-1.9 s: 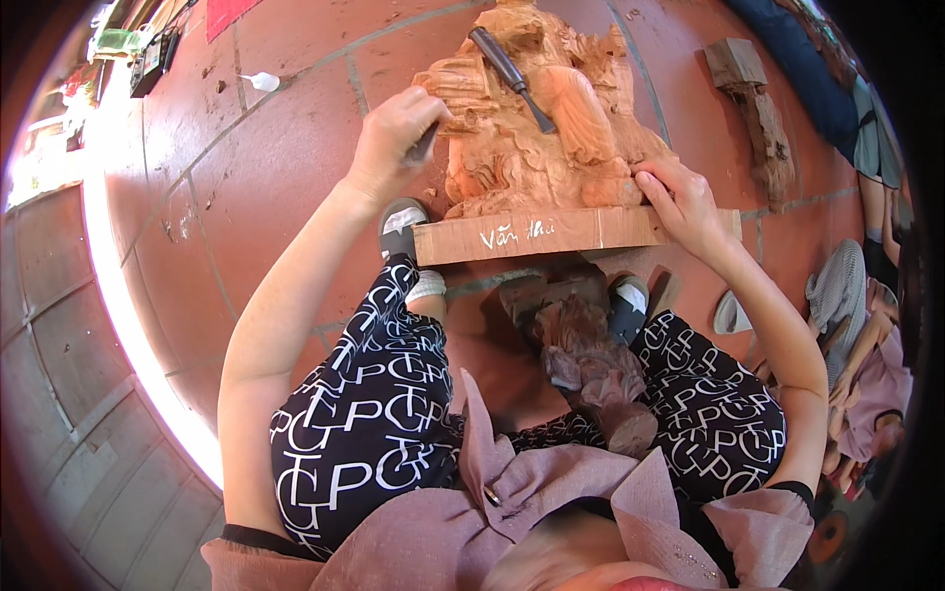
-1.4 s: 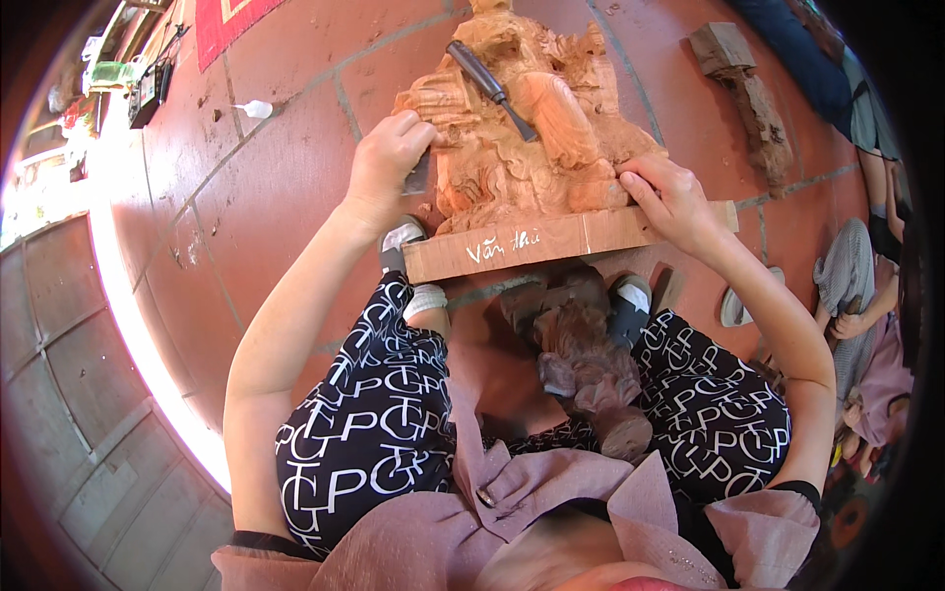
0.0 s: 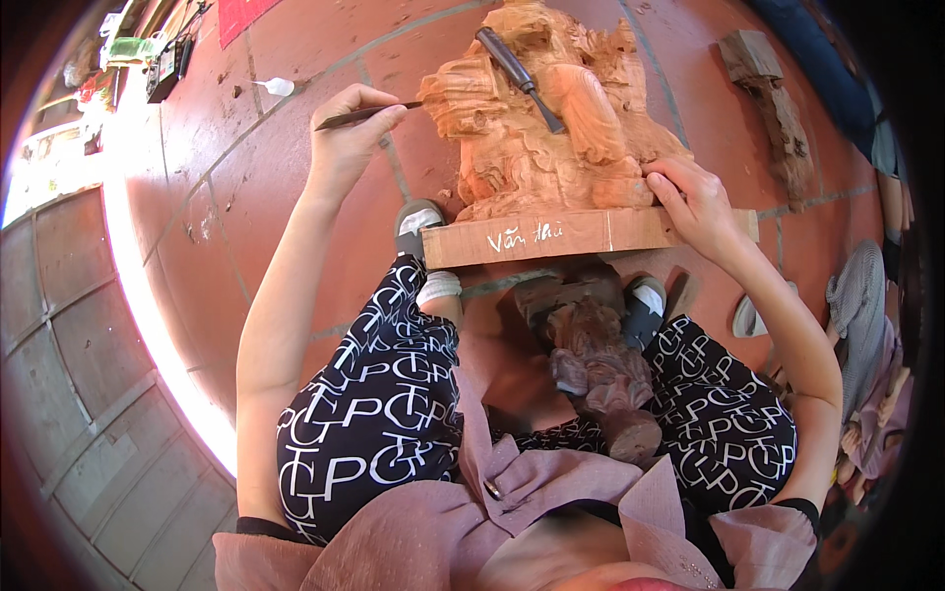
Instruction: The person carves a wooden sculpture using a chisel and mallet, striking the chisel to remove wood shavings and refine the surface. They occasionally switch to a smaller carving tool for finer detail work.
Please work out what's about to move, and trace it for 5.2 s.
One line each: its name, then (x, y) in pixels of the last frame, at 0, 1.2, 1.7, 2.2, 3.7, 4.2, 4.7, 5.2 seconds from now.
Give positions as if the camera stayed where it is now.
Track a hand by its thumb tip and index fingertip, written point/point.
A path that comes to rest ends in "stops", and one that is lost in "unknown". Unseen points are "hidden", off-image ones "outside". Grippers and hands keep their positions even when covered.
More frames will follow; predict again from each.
flat dark metal scraper blade: (363, 114) (422, 146) (417, 140) (403, 143) (401, 142) (409, 146) (420, 148) (399, 136)
left hand: (399, 111)/(395, 107) (424, 127)/(427, 124) (427, 124)/(426, 122) (421, 127)/(420, 123) (416, 125)/(416, 121) (415, 129)/(420, 124) (427, 128)/(426, 124) (416, 127)/(420, 118)

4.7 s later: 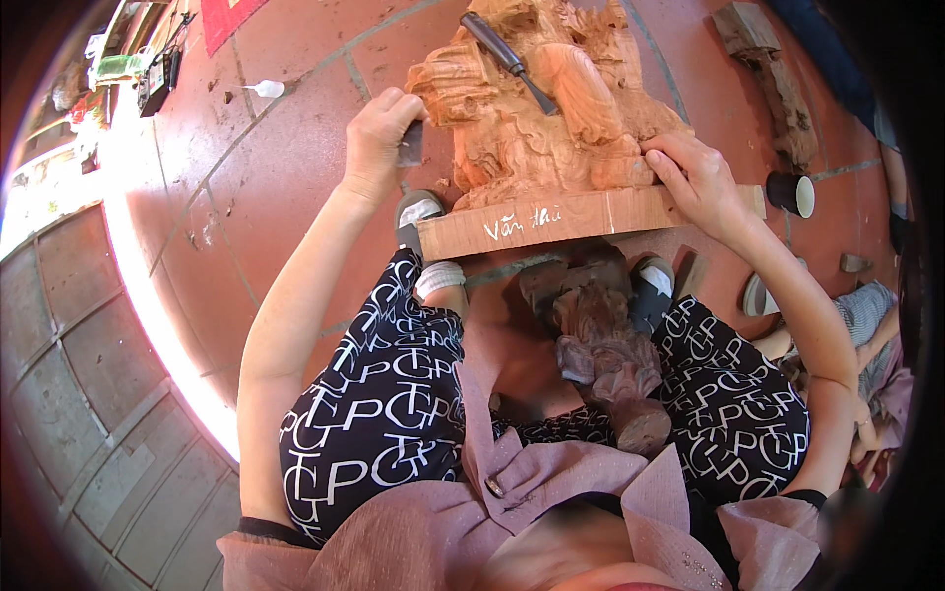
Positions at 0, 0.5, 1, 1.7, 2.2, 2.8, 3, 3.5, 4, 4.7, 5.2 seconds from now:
flat dark metal scraper blade: (412, 139) (390, 128) (411, 151) (421, 152) (358, 95) (449, 102) (407, 99) (457, 104) (428, 98) (450, 99) (441, 110)
left hand: (418, 119)/(417, 115) (407, 118)/(409, 109) (414, 134)/(428, 125) (421, 133)/(434, 125) (394, 93)/(395, 84) (473, 108)/(468, 104) (442, 99)/(441, 98) (487, 105)/(483, 104) (464, 99)/(457, 99) (482, 105)/(478, 105) (468, 111)/(465, 104)

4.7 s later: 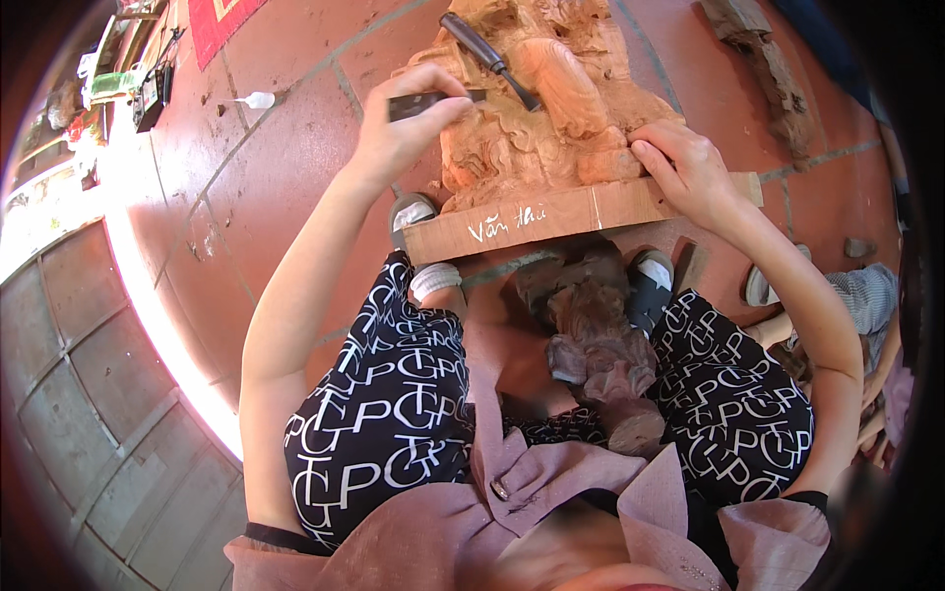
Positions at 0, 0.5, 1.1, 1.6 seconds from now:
flat dark metal scraper blade: (430, 102) (422, 114) (418, 122) (415, 129)
left hand: (463, 106)/(459, 106) (449, 113)/(446, 106) (465, 123)/(473, 116) (445, 117)/(453, 108)

